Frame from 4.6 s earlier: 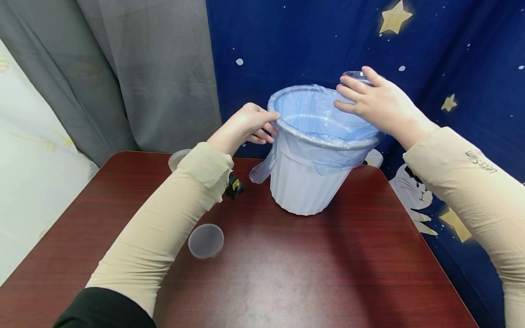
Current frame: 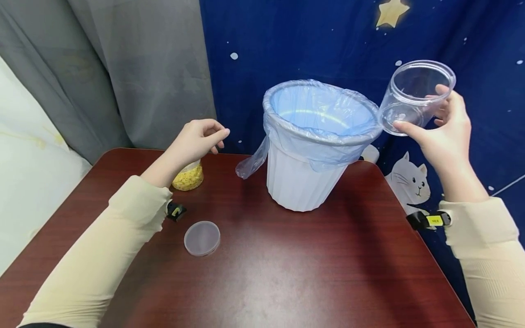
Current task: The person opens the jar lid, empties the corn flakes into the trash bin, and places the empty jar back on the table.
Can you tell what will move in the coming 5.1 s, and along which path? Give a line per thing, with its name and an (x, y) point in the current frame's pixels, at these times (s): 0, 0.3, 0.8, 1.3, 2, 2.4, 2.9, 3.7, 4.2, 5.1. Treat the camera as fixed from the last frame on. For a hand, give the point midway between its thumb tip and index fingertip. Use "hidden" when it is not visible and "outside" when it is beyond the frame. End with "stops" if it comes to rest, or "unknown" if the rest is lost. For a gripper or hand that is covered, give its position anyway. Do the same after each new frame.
clear plastic jar: (415, 98) (424, 108) (421, 129) (401, 157) (381, 188) (372, 201) (366, 214) (356, 221) (351, 222) (348, 220)
left hand: (223, 133) (209, 141) (182, 146) (162, 148) (157, 159) (161, 161) (164, 165) (169, 164) (169, 164) (174, 166)
right hand: (415, 103) (422, 115) (420, 138) (399, 163) (380, 192) (371, 205) (365, 218) (356, 226) (351, 226) (348, 224)

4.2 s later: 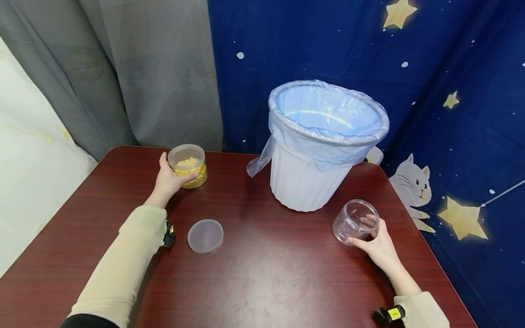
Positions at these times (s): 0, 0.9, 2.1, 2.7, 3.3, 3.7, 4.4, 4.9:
lidded clear jar of corn flakes: (188, 166) (188, 167) (186, 170) (192, 170) (204, 170) (216, 180) (237, 196) (249, 207)
left hand: (174, 162) (179, 164) (175, 166) (181, 165) (193, 167) (205, 176) (227, 193) (238, 204)
right hand: (355, 228) (351, 225) (353, 224) (368, 218) (376, 204) (374, 199) (348, 196) (317, 198)

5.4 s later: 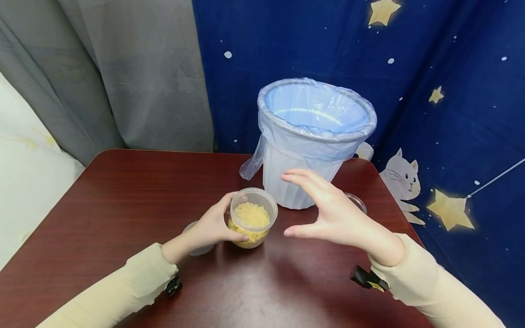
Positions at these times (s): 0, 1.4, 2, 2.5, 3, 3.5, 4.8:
lidded clear jar of corn flakes: (252, 219) (262, 243) (262, 246) (263, 246) (263, 246) (264, 247) (265, 250)
left hand: (242, 217) (255, 240) (256, 244) (256, 245) (259, 247) stops
right hand: (278, 205) (259, 235) (259, 240) stops

